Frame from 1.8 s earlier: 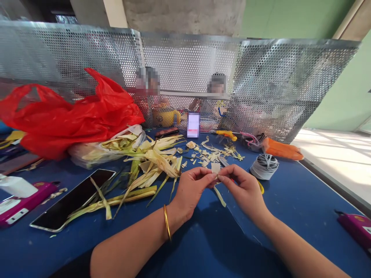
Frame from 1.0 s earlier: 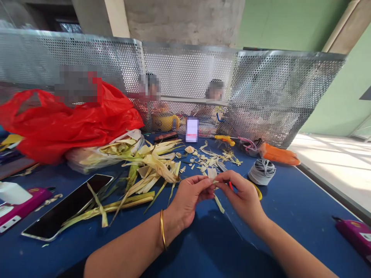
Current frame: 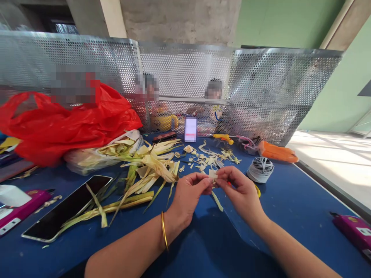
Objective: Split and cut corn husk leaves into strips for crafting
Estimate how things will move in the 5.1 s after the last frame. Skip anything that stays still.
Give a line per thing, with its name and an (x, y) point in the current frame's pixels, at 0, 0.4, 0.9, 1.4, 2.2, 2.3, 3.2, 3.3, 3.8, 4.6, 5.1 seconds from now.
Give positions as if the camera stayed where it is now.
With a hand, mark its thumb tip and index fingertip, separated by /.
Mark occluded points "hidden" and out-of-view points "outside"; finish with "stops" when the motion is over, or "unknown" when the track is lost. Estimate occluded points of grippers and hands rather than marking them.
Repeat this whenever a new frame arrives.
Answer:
folded pale corn husk piece: (213, 175) (211, 177) (210, 180) (211, 178) (212, 179) (212, 179) (212, 183) stops
right hand: (217, 179)/(217, 178) (216, 180)/(216, 184) (215, 182)/(212, 184) (217, 180)/(217, 184) (216, 179)/(220, 176) (216, 180)/(217, 178) (216, 179)/(217, 180) (216, 179)/(219, 177) (216, 182)/(212, 183) (215, 180)/(214, 177) (217, 180)/(218, 185)

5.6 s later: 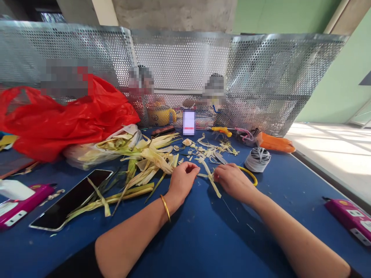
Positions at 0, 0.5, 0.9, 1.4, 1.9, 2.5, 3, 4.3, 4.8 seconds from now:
folded pale corn husk piece: (200, 175) (206, 173) (209, 167) (204, 173) (200, 178) (204, 184) (207, 185) (214, 186) (215, 170)
narrow corn husk strip: (211, 179) (207, 170) (209, 164) (204, 172) (210, 176) (213, 181) (215, 184) (214, 180) (223, 164)
left hand: (199, 168)/(198, 171) (207, 162)/(208, 169) (217, 172)/(208, 159) (210, 166)/(208, 167) (209, 171)/(210, 172) (213, 178)/(217, 179) (218, 183)/(218, 184) (213, 190)/(213, 195) (219, 179)/(217, 166)
right hand: (219, 177)/(216, 182) (214, 171)/(214, 174) (216, 169)/(215, 172) (211, 175)/(208, 178) (220, 166)/(219, 170) (213, 177)/(214, 180) (214, 180)/(218, 181) (212, 185)/(215, 188) (217, 166)/(218, 170)

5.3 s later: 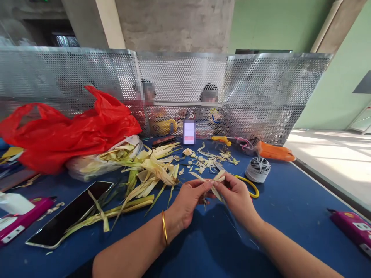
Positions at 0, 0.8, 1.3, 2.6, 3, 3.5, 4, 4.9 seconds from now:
folded pale corn husk piece: (210, 185) (209, 186) (209, 189) (207, 189) (198, 189) (195, 188) (195, 188) (197, 192)
narrow corn husk strip: (217, 182) (215, 196) (214, 203) (210, 204) (206, 190) (204, 186) (204, 186) (205, 190)
scissors with red and yellow handles: (243, 182) (243, 182) (243, 182) (243, 182) (234, 181) (245, 204) (252, 211) (252, 211)
left hand: (216, 181)/(215, 184) (215, 184)/(213, 186) (216, 188)/(214, 191) (215, 193)/(213, 200) (207, 184)/(206, 187) (205, 180)/(202, 185) (202, 179)/(200, 182) (205, 185)/(207, 187)
right hand: (213, 181)/(214, 185) (217, 183)/(217, 188) (214, 186)/(216, 190) (213, 186)/(214, 190) (248, 194)/(247, 194) (270, 217)/(265, 216) (238, 173)/(239, 177) (212, 202)/(213, 206)

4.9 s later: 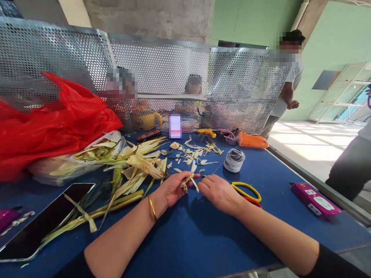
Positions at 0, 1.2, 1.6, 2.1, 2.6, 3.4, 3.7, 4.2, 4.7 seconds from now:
folded pale corn husk piece: (186, 181) (179, 179) (180, 178) (181, 178) (181, 178) (189, 179) (193, 181) (190, 178) (190, 175)
narrow corn husk strip: (193, 178) (188, 177) (188, 176) (188, 178) (188, 177) (197, 183) (200, 185) (196, 179) (196, 178)
scissors with red and yellow handles: (238, 190) (238, 190) (233, 190) (246, 191) (235, 180) (239, 199) stops
left hand: (194, 174)/(195, 175) (188, 175)/(188, 175) (187, 174)/(187, 174) (188, 173)/(188, 174) (188, 174)/(188, 174) (199, 175)/(199, 178) (201, 177)/(201, 181) (197, 172)/(196, 177) (197, 171)/(196, 174)
right hand: (200, 188)/(202, 192) (236, 162)/(237, 146) (249, 201)/(232, 183) (248, 184)/(242, 198) (224, 180)/(230, 186) (195, 172)/(197, 173) (199, 173)/(202, 177) (197, 184)/(195, 181) (203, 170)/(203, 175)

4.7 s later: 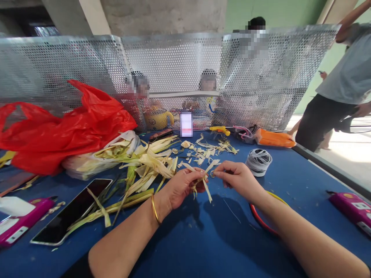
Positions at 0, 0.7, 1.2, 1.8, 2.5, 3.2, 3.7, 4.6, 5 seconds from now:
folded pale corn husk piece: (200, 178) (207, 190) (204, 177) (206, 177) (200, 172) (209, 189) (201, 174) (200, 174) (209, 190)
narrow corn husk strip: (206, 181) (215, 198) (210, 184) (207, 181) (205, 178) (217, 194) (203, 179) (203, 176) (218, 196)
left hand: (207, 174)/(206, 176) (216, 197)/(215, 201) (212, 177)/(210, 173) (203, 180)/(206, 184) (206, 172)/(205, 174) (218, 195)/(212, 190) (203, 177)/(204, 182) (201, 174)/(199, 180) (211, 194)/(211, 196)
right hand: (214, 173)/(215, 178) (212, 183)/(213, 189) (209, 178)/(212, 184) (211, 184)/(212, 190) (210, 177)/(212, 187) (211, 177)/(214, 182) (212, 182)/(211, 189) (208, 184)/(208, 192) (214, 178)/(215, 186)

